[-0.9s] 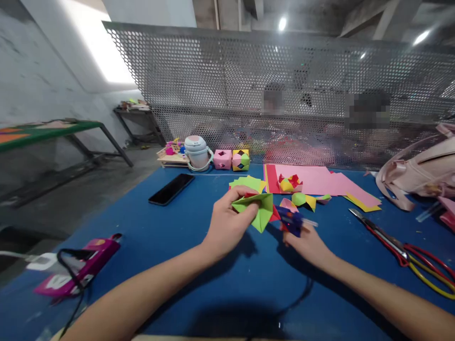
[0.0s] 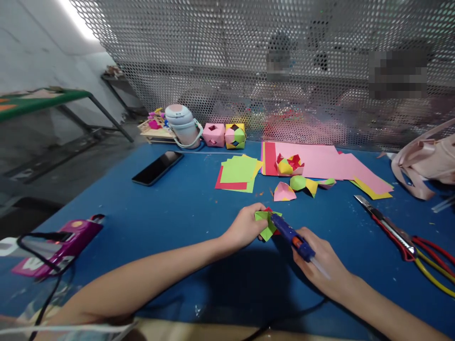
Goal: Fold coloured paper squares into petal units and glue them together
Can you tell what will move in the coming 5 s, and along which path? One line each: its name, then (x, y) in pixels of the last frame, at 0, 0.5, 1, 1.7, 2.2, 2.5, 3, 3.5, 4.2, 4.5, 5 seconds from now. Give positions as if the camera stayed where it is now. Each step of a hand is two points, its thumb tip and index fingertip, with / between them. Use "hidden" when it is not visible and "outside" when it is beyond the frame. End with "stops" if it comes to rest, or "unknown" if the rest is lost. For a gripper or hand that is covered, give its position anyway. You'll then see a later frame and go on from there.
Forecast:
blue hot glue gun: (293, 237) (292, 238) (296, 237) (293, 239) (300, 240) (295, 239) (297, 239) (297, 238) (299, 240) (300, 241) (302, 244)
red folded paper petal: (270, 213) (269, 215) (275, 231) (274, 230) (277, 232) (277, 234) (278, 234) (278, 234) (279, 235) (279, 237) (280, 239)
left hand: (266, 223)/(269, 218) (267, 225)/(270, 222) (265, 225)/(268, 223) (267, 225)/(271, 223) (267, 224)/(272, 222) (268, 224)/(273, 224) stops
right hand: (297, 250)/(292, 245) (297, 251)/(292, 246) (300, 250)/(297, 249) (300, 252)/(297, 250) (301, 253)/(299, 250) (299, 252)/(297, 252) (301, 252)/(298, 252) (301, 251)/(300, 252) (303, 252)/(301, 252) (304, 255)/(303, 257) (309, 254)/(308, 259)

